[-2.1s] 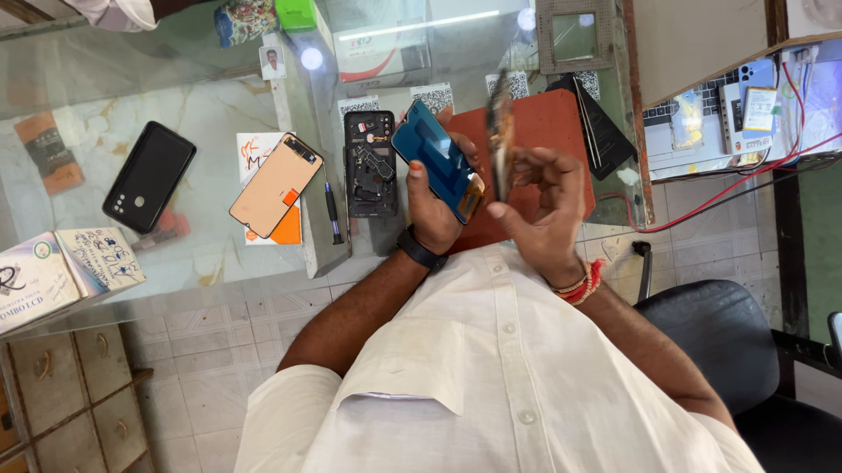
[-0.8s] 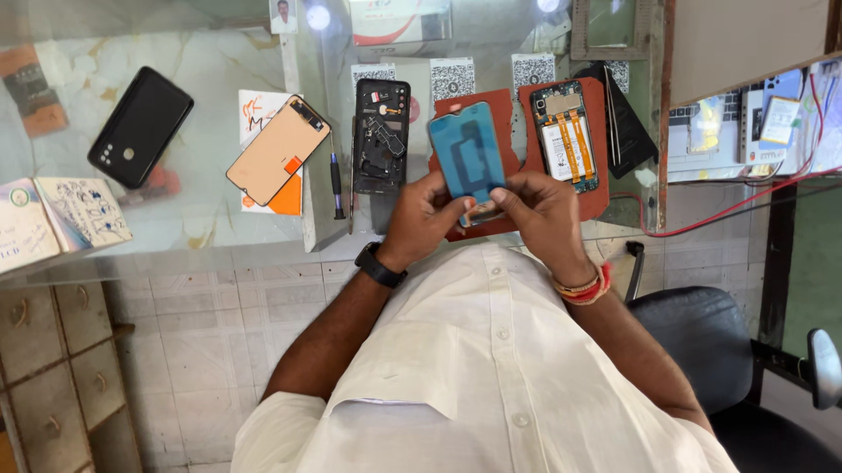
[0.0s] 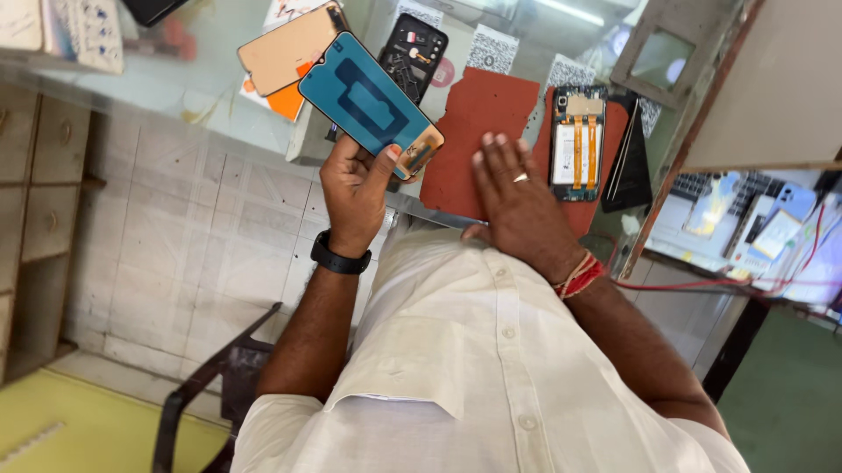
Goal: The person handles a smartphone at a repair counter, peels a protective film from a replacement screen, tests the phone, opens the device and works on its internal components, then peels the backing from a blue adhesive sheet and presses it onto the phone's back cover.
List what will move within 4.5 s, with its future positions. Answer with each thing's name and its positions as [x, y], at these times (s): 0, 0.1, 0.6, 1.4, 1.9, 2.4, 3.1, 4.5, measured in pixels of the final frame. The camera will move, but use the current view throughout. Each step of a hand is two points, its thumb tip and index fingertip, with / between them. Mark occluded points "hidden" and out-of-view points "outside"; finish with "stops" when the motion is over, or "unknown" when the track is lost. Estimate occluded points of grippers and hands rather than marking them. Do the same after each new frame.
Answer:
blue-backed replacement screen: [370, 105] [360, 113] [457, 133] [480, 173] [463, 173] [459, 173] [466, 165] [472, 164]
left hand: [393, 146]/[391, 139] [387, 154]/[385, 146] [448, 163]/[451, 142] [426, 194]/[419, 189] [401, 200]/[400, 197] [402, 201]/[401, 188] [403, 188]/[403, 180] [406, 183]/[409, 181]
right hand: [464, 238]/[476, 167] [462, 265]/[450, 220] [524, 201]/[521, 185] [457, 193]/[469, 182] [464, 190]/[461, 187] [450, 224]/[454, 209] [410, 175]/[411, 164] [414, 171]/[418, 165]

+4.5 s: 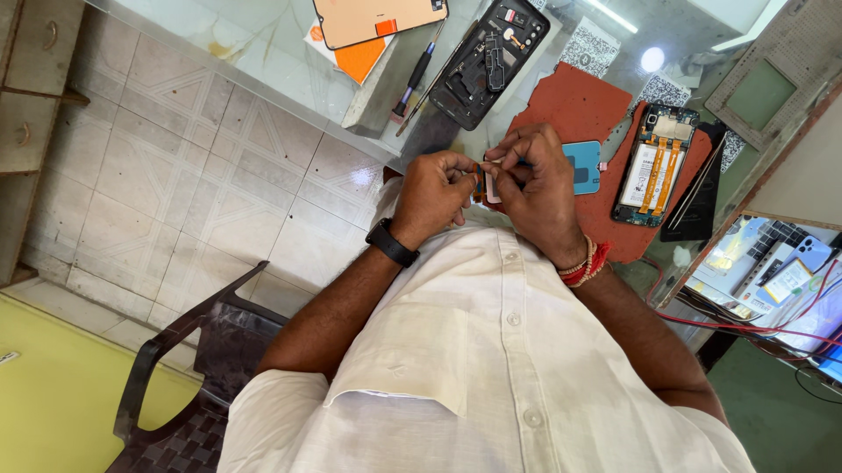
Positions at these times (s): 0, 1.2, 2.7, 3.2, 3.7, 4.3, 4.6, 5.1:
left hand: [476, 176]/[477, 174] [477, 178]/[478, 174] [478, 178]/[479, 174] [475, 180]/[480, 177] [476, 176]/[480, 179] [474, 181]/[476, 186] [476, 183]/[472, 191] [475, 175]/[470, 182]
right hand: [497, 167]/[508, 163] [495, 164]/[513, 166] [491, 166]/[507, 161] [486, 172]/[495, 159] [499, 198]/[509, 194] [565, 264]/[572, 269] [523, 243]/[524, 234] [483, 201]/[501, 201]

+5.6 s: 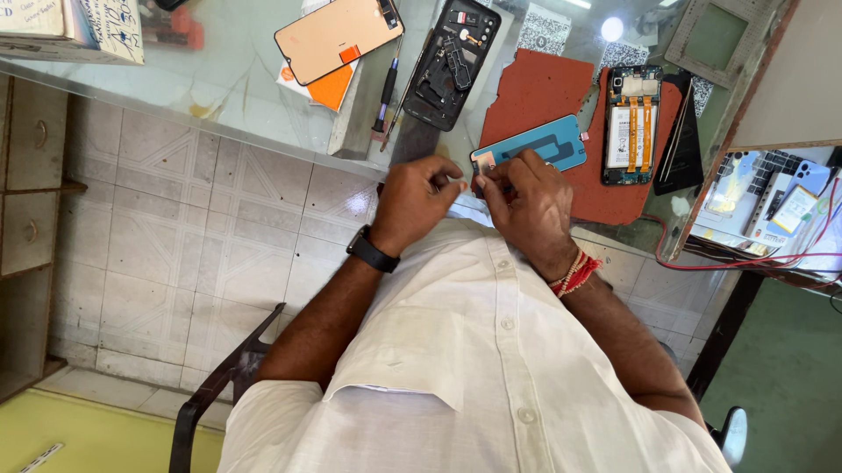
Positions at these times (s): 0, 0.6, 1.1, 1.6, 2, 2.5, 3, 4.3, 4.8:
blue-backed replacement screen: [529, 148] [527, 149] [527, 148] [549, 164] [595, 149] [661, 160] [619, 121] [600, 126] [603, 122]
left hand: [462, 184]/[460, 176] [405, 220]/[425, 207] [430, 190]/[419, 177] [514, 158]/[510, 176] [562, 184]/[575, 166] [619, 205]/[631, 178] [602, 178]/[606, 149] [593, 175]/[595, 141] [596, 173]/[599, 139]
right hand: [480, 178]/[496, 179] [492, 193]/[492, 184] [473, 184]/[487, 181] [518, 219]/[524, 213] [580, 246]/[593, 252] [608, 217]/[613, 210] [591, 215]/[591, 195] [583, 208]/[582, 197] [587, 205]/[583, 193]

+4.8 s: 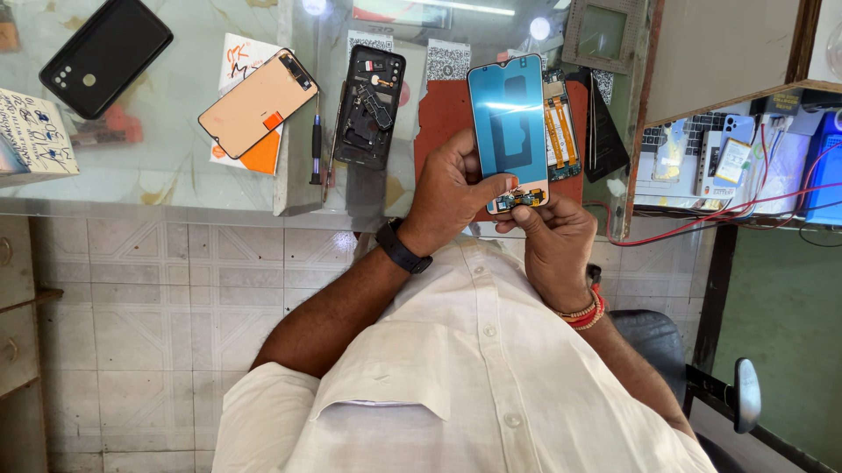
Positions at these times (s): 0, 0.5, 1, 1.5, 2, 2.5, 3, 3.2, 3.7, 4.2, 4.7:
blue-backed replacement screen: [509, 133] [510, 130] [509, 122] [510, 121] [510, 123] [510, 128] [509, 130] [513, 133] [506, 144] [488, 144] [488, 140]
left hand: [515, 178]/[510, 148] [513, 177]/[508, 145] [512, 169]/[506, 139] [512, 168]/[507, 137] [512, 170]/[507, 139] [512, 176]/[507, 145] [510, 179]/[505, 148] [512, 180]/[510, 148] [498, 175]/[506, 164] [489, 210]/[490, 168] [488, 203]/[490, 165]
right hand: [517, 208]/[512, 198] [515, 204]/[513, 193] [515, 195]/[511, 184] [514, 193]/[511, 184] [514, 194]/[511, 185] [515, 200]/[512, 191] [514, 201]/[510, 193] [514, 203]/[511, 195] [512, 203]/[503, 201] [501, 203]/[494, 207] [530, 189]/[502, 200]

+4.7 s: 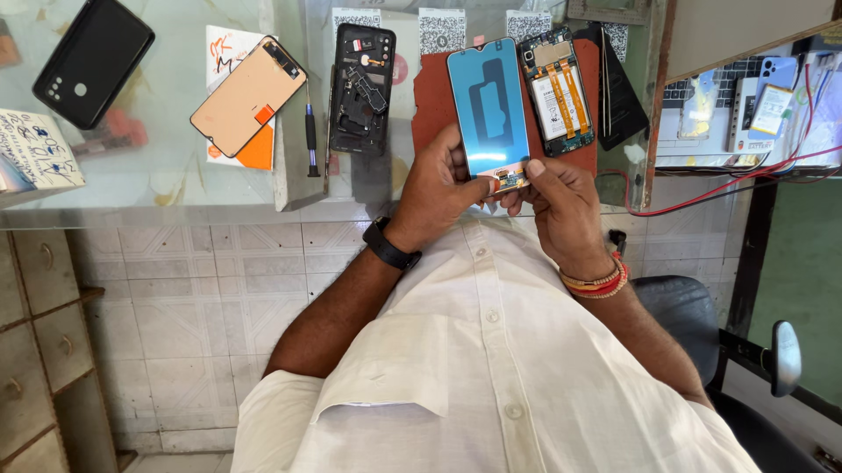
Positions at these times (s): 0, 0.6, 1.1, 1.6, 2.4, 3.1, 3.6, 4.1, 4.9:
blue-backed replacement screen: [488, 113] [488, 106] [493, 108] [463, 123] [456, 108] [451, 104] [448, 110] [442, 101] [439, 97]
left hand: [493, 181]/[492, 140] [495, 175]/[489, 136] [508, 167]/[501, 134] [493, 182]/[472, 138] [456, 175]/[452, 125] [444, 171]/[448, 120] [437, 138]/[440, 116] [442, 137]/[432, 117] [444, 132]/[433, 104]
right hand: [536, 162]/[507, 176] [507, 171]/[500, 170] [524, 167]/[515, 166] [497, 176]/[486, 176] [470, 178]/[462, 175] [461, 171]/[447, 176] [465, 175]/[450, 172] [466, 171]/[456, 162] [475, 162]/[473, 165]

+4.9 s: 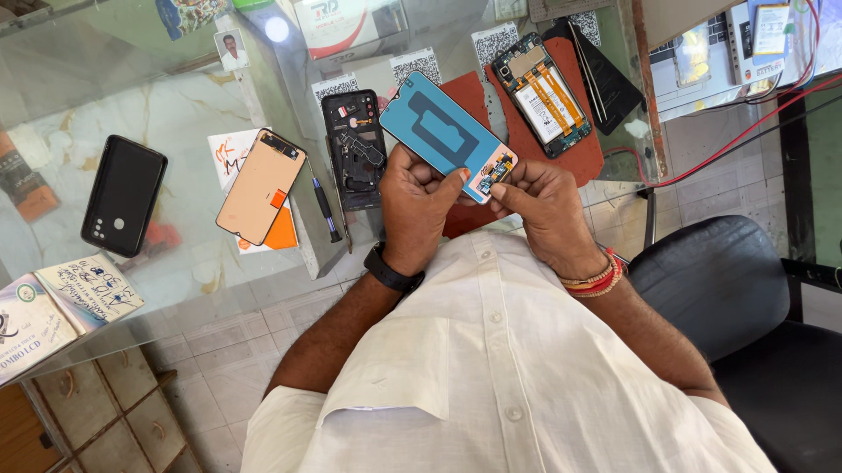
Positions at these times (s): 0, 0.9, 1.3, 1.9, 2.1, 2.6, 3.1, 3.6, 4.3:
blue-backed replacement screen: [447, 137] [453, 136] [471, 144] [501, 115] [483, 121] [455, 177] [464, 201] stops
left hand: [461, 169]/[444, 146] [465, 174]/[450, 142] [465, 179]/[463, 157] [434, 171]/[437, 136] [442, 154]/[441, 137] [435, 144]/[428, 116] [465, 174]/[458, 139] [469, 173]/[475, 153] [473, 180]/[481, 156]
right hand: [497, 186]/[496, 189] [523, 169]/[509, 176] [527, 154]/[515, 138] [534, 113]/[557, 76] [512, 138]/[526, 95] [497, 158]/[523, 122] [485, 143]/[505, 141] [489, 147]/[503, 157] [494, 152]/[522, 170]

